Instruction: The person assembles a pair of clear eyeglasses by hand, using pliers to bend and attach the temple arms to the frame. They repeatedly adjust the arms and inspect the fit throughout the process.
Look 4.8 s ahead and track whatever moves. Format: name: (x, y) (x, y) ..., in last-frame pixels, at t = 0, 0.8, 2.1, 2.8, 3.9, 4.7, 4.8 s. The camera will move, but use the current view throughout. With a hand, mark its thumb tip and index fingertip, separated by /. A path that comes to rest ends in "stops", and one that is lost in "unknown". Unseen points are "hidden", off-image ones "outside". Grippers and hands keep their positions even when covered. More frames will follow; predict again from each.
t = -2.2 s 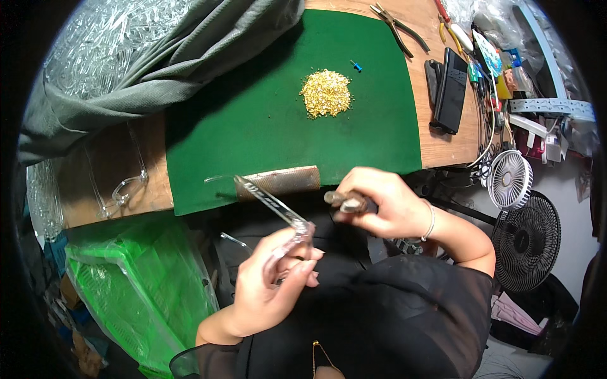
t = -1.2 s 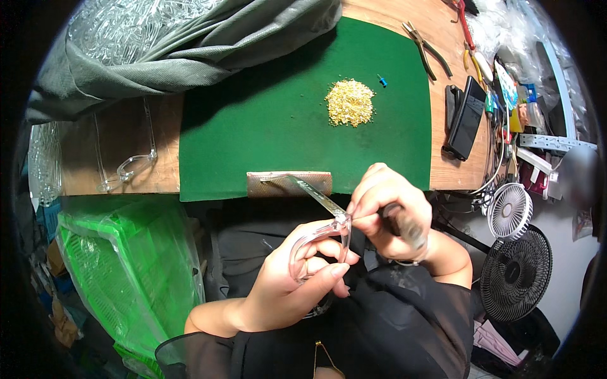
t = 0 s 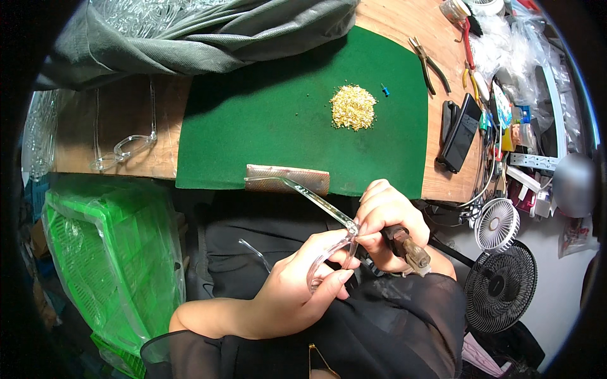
clear eyeglasses frame: (343, 235) (345, 239) (321, 253) (325, 258) (324, 256) (316, 266) (316, 264)
rusty pliers with padded jaws: (406, 246) (412, 252) (355, 249) (354, 254) (351, 249) (342, 259) (342, 258)
left hand: (340, 274)/(346, 230) (339, 279)/(346, 236) (314, 285)/(328, 255) (309, 279)/(328, 263) (311, 273)/(328, 258) (293, 277)/(320, 264) (293, 275)/(320, 262)
right hand: (352, 241)/(362, 231) (351, 251)/(362, 237) (358, 248)/(352, 232) (354, 253)/(355, 238) (355, 247)/(348, 228) (345, 261)/(349, 244) (343, 260)/(347, 243)

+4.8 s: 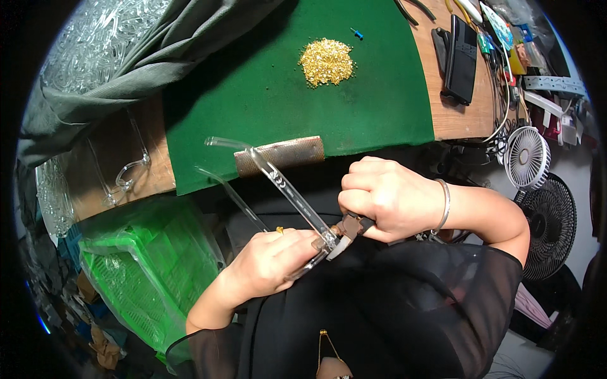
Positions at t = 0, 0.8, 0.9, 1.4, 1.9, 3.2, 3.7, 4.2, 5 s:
clear eyeglasses frame: (324, 239) (263, 253) (260, 252) (224, 231) (218, 218) (327, 220) stops
rusty pliers with padded jaws: (354, 226) (358, 124) (353, 133) (344, 134) (343, 93) (404, 234) (407, 227) (393, 229) (395, 230)
left hand: (305, 255)/(326, 237) (267, 267)/(298, 197) (260, 263)/(296, 193) (261, 290)/(240, 225) (216, 271)/(222, 184) (336, 239)/(316, 174) (334, 238)/(317, 177) (333, 235)/(311, 179) (335, 240)/(318, 181)
right hand: (357, 229)/(355, 210) (351, 149)/(336, 132) (348, 151)/(335, 135) (358, 140)/(345, 105) (342, 103)/(347, 92) (332, 228)/(333, 212) (332, 237)/(333, 214) (327, 233)/(330, 216) (333, 235)/(332, 217)

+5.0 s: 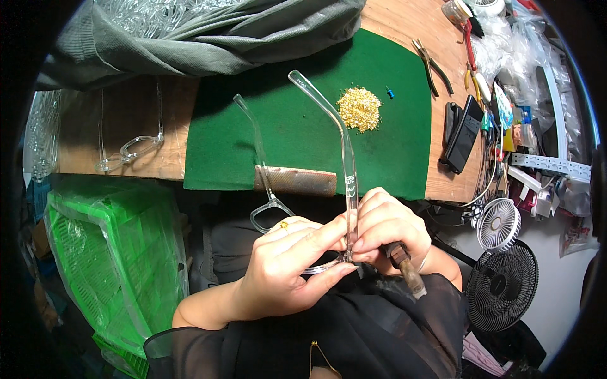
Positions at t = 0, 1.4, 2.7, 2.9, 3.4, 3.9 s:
clear eyeglasses frame: (347, 248) (348, 254) (337, 259) (340, 260) (338, 255) (344, 259)
rusty pliers with padded jaws: (403, 262) (401, 274) (361, 258) (361, 258) (358, 254) (365, 250)
left hand: (344, 265)/(351, 213) (344, 269)/(352, 218) (331, 275)/(340, 219) (333, 274)/(343, 217) (336, 269)/(343, 215) (332, 275)/(348, 227)
right hand: (349, 260)/(355, 245) (350, 268)/(356, 252) (346, 278)/(352, 263) (348, 280)/(355, 266) (340, 273)/(358, 256) (358, 252)/(358, 236)

